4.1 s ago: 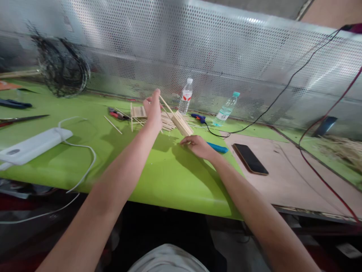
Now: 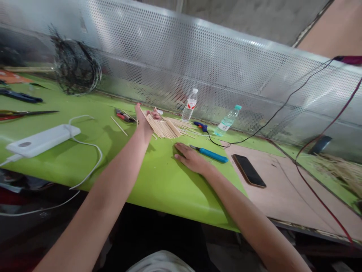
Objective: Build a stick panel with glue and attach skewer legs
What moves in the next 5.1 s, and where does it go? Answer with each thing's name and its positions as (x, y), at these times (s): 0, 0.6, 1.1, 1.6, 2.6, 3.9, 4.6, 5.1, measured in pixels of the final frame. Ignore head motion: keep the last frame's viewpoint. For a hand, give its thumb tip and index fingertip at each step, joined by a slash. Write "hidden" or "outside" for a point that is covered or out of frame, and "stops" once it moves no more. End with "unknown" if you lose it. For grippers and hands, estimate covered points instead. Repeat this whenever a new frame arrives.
right hand: (175, 156)/(173, 145) (168, 156)/(167, 144) (166, 159)/(163, 146) (165, 163)/(162, 147) (165, 165)/(164, 148) (162, 168)/(157, 156) (161, 170)/(156, 155) (161, 171)/(155, 153)

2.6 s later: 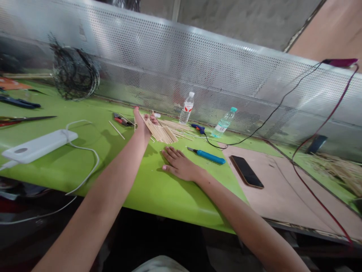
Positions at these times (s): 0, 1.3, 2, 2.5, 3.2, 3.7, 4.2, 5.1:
right hand: (162, 168)/(162, 151) (159, 171)/(155, 159) (158, 173)/(153, 158) (158, 174)/(152, 156) (158, 171)/(154, 156) (160, 168)/(157, 163) (161, 169)/(157, 160) (159, 173)/(153, 161)

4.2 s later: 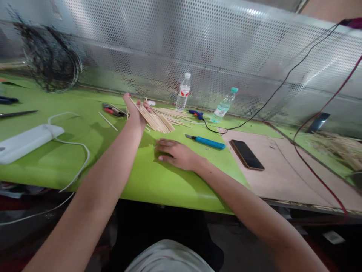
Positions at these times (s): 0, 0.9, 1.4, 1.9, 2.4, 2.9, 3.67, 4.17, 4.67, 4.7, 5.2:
wooden stick panel with skewer legs: (157, 121) (157, 121) (156, 121) (156, 120) (154, 119) (148, 115) (137, 110) (139, 111) stops
left hand: (125, 92)/(139, 101) (125, 93)/(139, 101) (125, 92)/(139, 101) (124, 92)/(138, 101) (122, 94)/(137, 101) (118, 100)/(134, 101) (106, 101)/(123, 103) (108, 100)/(127, 98) unknown
right hand: (159, 158)/(155, 150) (157, 163)/(150, 151) (163, 153)/(158, 150) (165, 153)/(164, 155) (160, 160)/(157, 145) (165, 153)/(163, 146) (169, 154)/(165, 155) (161, 156)/(157, 141) (157, 169)/(152, 147) (156, 171)/(151, 148) (151, 172)/(146, 145)

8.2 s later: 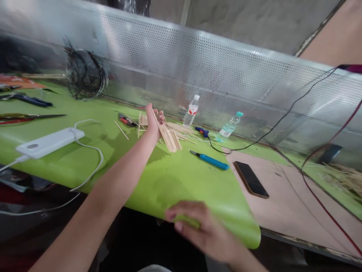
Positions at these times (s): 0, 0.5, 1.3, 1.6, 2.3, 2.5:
wooden stick panel with skewer legs: (170, 138) (184, 141) (192, 148) (181, 158) (177, 163) (178, 162)
left hand: (148, 102)/(156, 110) (193, 114)/(182, 110) (195, 137)/(191, 142) (174, 137)/(174, 134) (166, 135)/(169, 123) (172, 136)/(174, 127)
right hand: (175, 224)/(163, 216) (184, 155)/(185, 149) (204, 150)/(199, 149) (194, 159)/(189, 159) (195, 160)/(185, 161) (195, 159)/(186, 161)

